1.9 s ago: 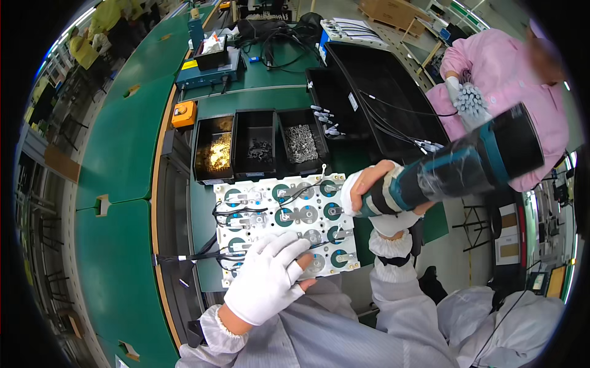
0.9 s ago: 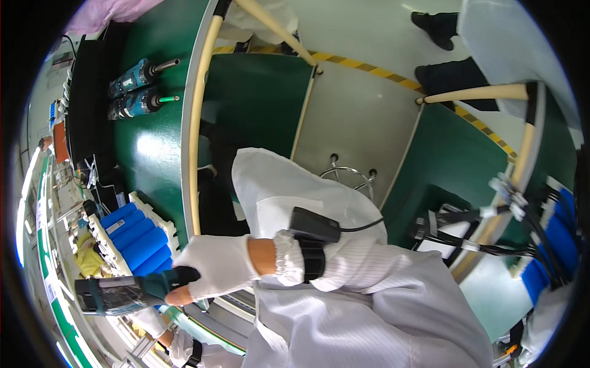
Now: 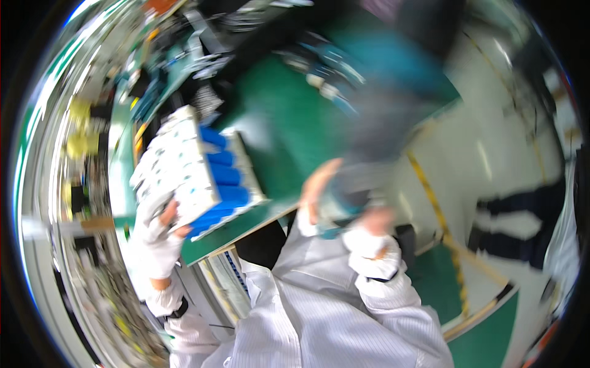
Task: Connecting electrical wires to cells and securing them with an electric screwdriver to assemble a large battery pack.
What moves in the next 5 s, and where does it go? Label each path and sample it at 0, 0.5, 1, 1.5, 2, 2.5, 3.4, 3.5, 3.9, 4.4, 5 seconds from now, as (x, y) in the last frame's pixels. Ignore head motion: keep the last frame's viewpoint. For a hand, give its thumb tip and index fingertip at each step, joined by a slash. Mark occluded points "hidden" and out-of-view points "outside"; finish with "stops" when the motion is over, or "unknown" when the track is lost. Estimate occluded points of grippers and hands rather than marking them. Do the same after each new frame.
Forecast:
teal and black electric screwdriver: (387, 120) (45, 156) (45, 165) (44, 155) (31, 202) (38, 226) (79, 191) stops
black wire with white sleeves: hidden hidden hidden hidden hidden hidden hidden hidden hidden (131, 226) (179, 289)
left hand: (194, 229)/(176, 201) (203, 243)/(185, 214) (198, 232)/(182, 213) (197, 230)/(180, 217) (197, 229)/(178, 222) (197, 224)/(181, 219) (166, 247)/(149, 236) (168, 251)/(154, 241) (158, 272)/(156, 266) (106, 235)/(166, 220) (169, 205)/(166, 199)
right hand: (380, 189)/(306, 187) (110, 151)/(146, 133) (146, 176)/(143, 154) (148, 169)/(145, 151) (136, 199)/(134, 181) (160, 221)/(157, 212) (251, 121)/(265, 112) (218, 90)/(219, 77) (204, 61)/(207, 58) (165, 319)/(156, 310) (215, 278)/(214, 270)

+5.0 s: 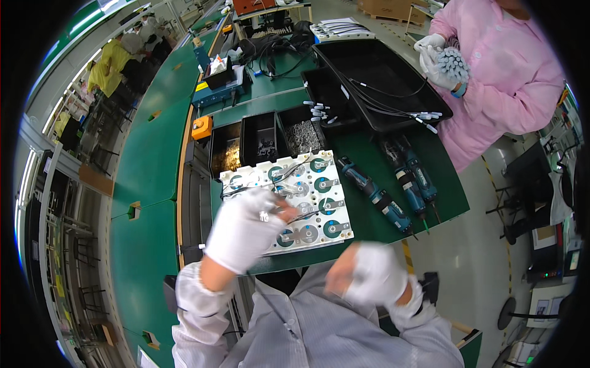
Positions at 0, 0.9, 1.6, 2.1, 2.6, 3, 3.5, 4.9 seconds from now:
black wire with white sleeves: (263, 294) (244, 295) (247, 294) (246, 292) (239, 256) (253, 274) (266, 296) (315, 236)
left hand: (285, 217)/(284, 209) (322, 214)/(316, 213) (323, 220)/(315, 214) (322, 220)/(318, 214) (281, 187)/(274, 188) (284, 197)/(286, 180) (305, 237)/(311, 232) (299, 229)/(295, 224)
right hand: (329, 286)/(333, 280) (361, 228)/(345, 229) (357, 227)/(347, 221) (345, 216)/(342, 208) (338, 203)/(334, 197) (341, 204)/(339, 202) (344, 218)/(344, 212) (362, 223)/(355, 223)

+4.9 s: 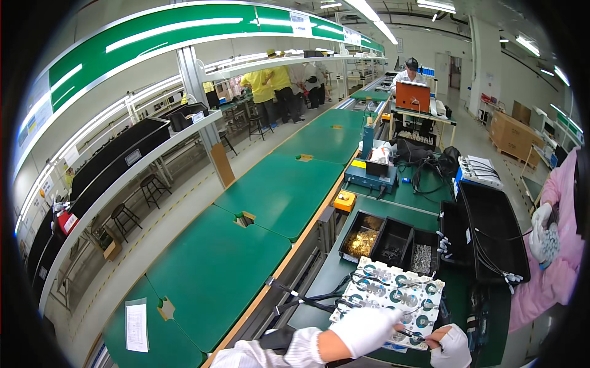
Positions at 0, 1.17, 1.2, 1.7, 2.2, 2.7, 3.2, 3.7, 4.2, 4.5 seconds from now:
black wire with white sleeves: (407, 335) (376, 326) (375, 325) (376, 326) (375, 326) (370, 323) (362, 318) (362, 318) hidden hidden
black wire with white sleeves: hidden hidden hidden hidden hidden hidden (396, 316) (319, 299) (341, 299) (340, 303)
left hand: (396, 325)/(394, 321) (333, 313)/(327, 316) (333, 313)/(328, 316) (333, 315)/(333, 315) (330, 314)/(332, 312) (330, 316)/(332, 311) (373, 329)/(376, 344) (348, 248)/(345, 256) (397, 326)/(398, 313) (411, 318)/(410, 305)
right hand: (434, 341)/(432, 338) (429, 343)/(429, 340) (429, 343)/(429, 340) (437, 344)/(432, 339) (430, 347)/(427, 341) (512, 286)/(511, 281) (352, 365)/outside outside (424, 325)/(433, 324) (431, 324)/(435, 322)

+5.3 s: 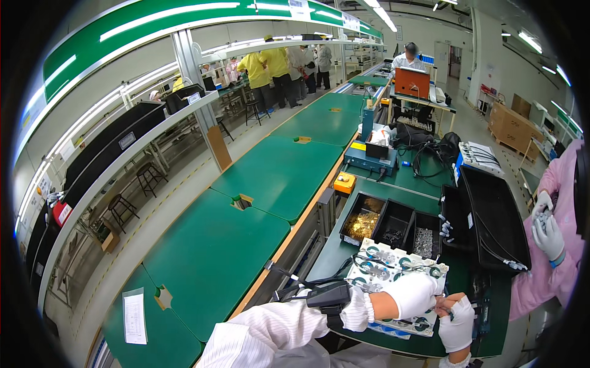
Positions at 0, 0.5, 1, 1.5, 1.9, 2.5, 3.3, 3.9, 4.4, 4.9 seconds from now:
black wire with white sleeves: hidden hidden (347, 297) (346, 298) (347, 299) (347, 300) (348, 298) (357, 298) stops
left hand: (435, 301)/(432, 300) (433, 312)/(429, 310) (430, 314)/(427, 312) (429, 313)/(428, 313) (432, 311)/(429, 310) (429, 309)/(427, 306) (421, 311)/(425, 307) (427, 307)/(429, 301) (434, 306)/(434, 300) (432, 306)/(435, 297)
right hand: (437, 312)/(441, 308) (438, 312)/(442, 305) (443, 310)/(442, 304) (450, 305)/(451, 301) (444, 308)/(445, 304) (438, 309)/(439, 304) (439, 312)/(441, 309) stops

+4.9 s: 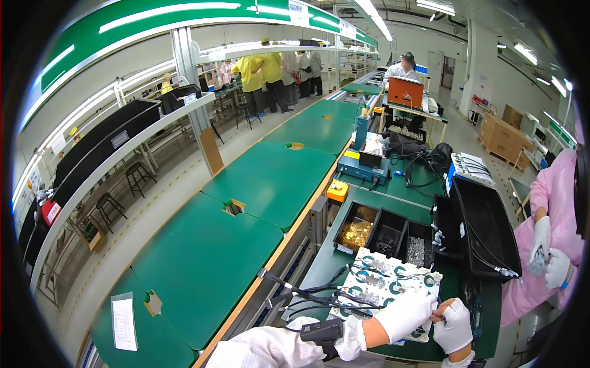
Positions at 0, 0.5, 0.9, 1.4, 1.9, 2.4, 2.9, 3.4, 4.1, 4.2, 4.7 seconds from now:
teal and black electric screwdriver: hidden hidden (441, 316) (441, 323) (521, 333) (505, 304) (505, 299) (506, 303) (497, 275) (497, 275) (499, 285)
left hand: (425, 312)/(428, 304) (425, 315)/(423, 313) (419, 320)/(420, 317) (424, 315)/(424, 311) (422, 315)/(424, 313) (428, 313)/(428, 309) (428, 313)/(427, 309) (430, 313)/(428, 310) (424, 315)/(421, 310) stops
right hand: (435, 318)/(437, 315) (431, 317)/(438, 313) (438, 329)/(454, 319) (436, 344)/(438, 340) (514, 347)/(517, 308) (485, 315)/(480, 297) (490, 311)/(481, 294) (485, 314)/(479, 294) (472, 298)/(464, 287) (466, 290)/(461, 291) (473, 298)/(471, 283)

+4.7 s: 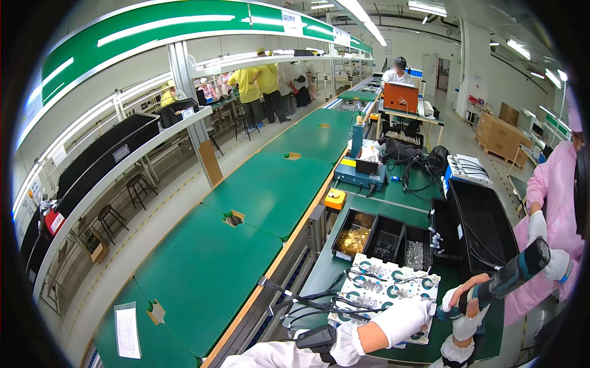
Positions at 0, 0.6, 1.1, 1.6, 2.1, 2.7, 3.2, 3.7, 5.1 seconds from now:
teal and black electric screwdriver: (498, 284) (506, 317) (503, 322) (502, 302) (507, 297) (531, 304) (451, 321) hidden hidden
small orange-tipped hand tool: hidden hidden hidden hidden hidden hidden hidden (27, 204) (439, 305)
left hand: (424, 320)/(424, 315) (423, 338)/(423, 331) (421, 333)/(424, 331) (419, 334)/(422, 332) (420, 334)/(423, 331) (400, 313)/(401, 308) (48, 229)/(39, 228) (33, 211)/(31, 210) (405, 263)/(392, 250)
right hand: (471, 298)/(469, 284) (484, 327)/(478, 312) (479, 336)/(474, 314) (469, 315)/(469, 303) (465, 324)/(460, 313) (517, 299)/(518, 284) (443, 338)/(456, 336) (437, 300)/(444, 296) (431, 300)/(435, 301)

